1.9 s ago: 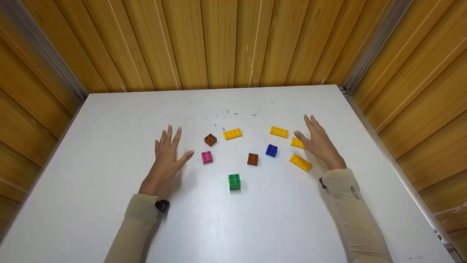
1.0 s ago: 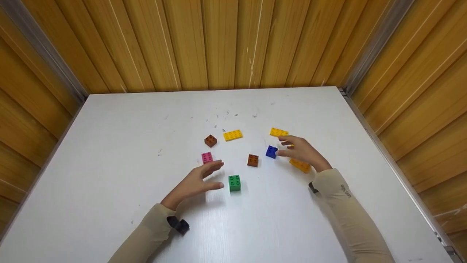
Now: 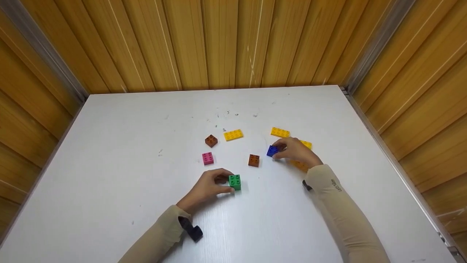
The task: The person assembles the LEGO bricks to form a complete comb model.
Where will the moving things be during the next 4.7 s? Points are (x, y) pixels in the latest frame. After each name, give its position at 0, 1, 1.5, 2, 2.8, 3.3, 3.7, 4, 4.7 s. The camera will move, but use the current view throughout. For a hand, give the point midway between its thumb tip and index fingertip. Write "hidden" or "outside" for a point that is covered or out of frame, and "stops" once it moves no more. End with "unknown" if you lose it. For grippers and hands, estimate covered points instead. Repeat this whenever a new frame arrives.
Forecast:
blue square brick: (272, 151) (270, 149) (265, 148) (253, 152) (237, 162) (231, 168) stops
left hand: (238, 186) (233, 178) stops
right hand: (276, 155) (274, 152) (268, 151) (257, 155) (240, 166) (235, 172) stops

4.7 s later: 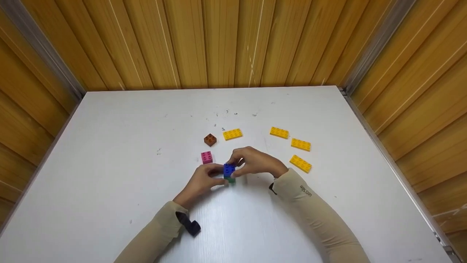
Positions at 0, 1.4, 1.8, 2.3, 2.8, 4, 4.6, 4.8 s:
right hand: (234, 175) (234, 175) (234, 174) (234, 174) (233, 174) (252, 150) (270, 137) (274, 135)

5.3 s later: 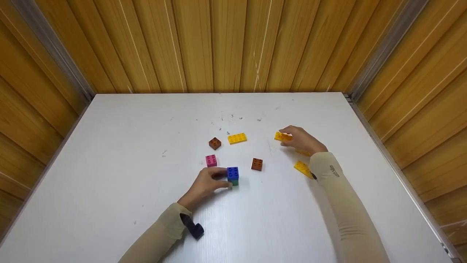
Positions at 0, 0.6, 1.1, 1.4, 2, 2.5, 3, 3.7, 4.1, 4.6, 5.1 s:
flat yellow rectangular brick: (283, 137) (283, 138) (282, 141) (281, 144) (279, 149) (278, 152) (275, 152) (264, 155) (255, 158) (246, 162) (241, 166)
right hand: (284, 140) (286, 142) (285, 145) (284, 147) (283, 151) (281, 154) (278, 155) (266, 158) (257, 162) (249, 166) (244, 171)

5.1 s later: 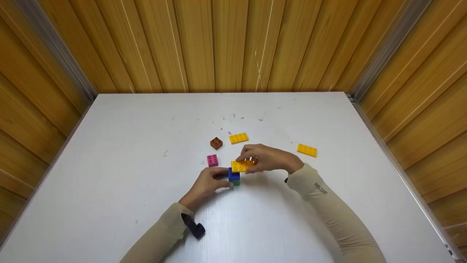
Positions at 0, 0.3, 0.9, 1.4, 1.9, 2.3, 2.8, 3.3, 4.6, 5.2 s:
right hand: (245, 171) (243, 173) (242, 175) (243, 176) (243, 176) (243, 176) (243, 177) (242, 176) (256, 161) (262, 163)

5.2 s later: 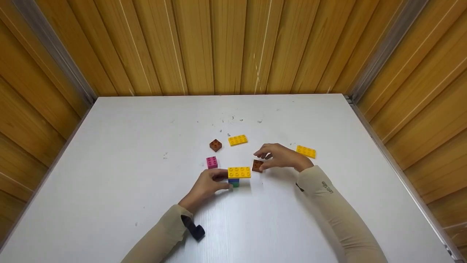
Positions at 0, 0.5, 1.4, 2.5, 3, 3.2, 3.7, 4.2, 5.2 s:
brown square brick: (258, 166) (258, 166) (257, 162) (253, 155) (250, 155) (247, 155) (241, 159) (236, 165) (233, 170)
right hand: (261, 165) (260, 169) (260, 166) (256, 159) (253, 158) (250, 159) (244, 163) (240, 168) (238, 174)

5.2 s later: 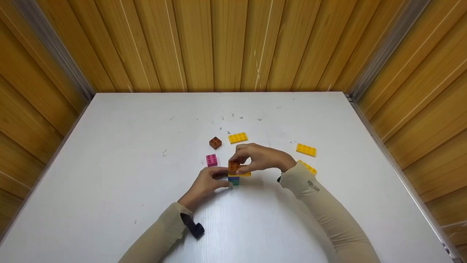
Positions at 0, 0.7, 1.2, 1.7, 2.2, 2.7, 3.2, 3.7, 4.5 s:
right hand: (238, 172) (239, 172) (239, 173) (239, 172) (239, 172) (237, 172) (237, 172) (239, 165) (242, 145)

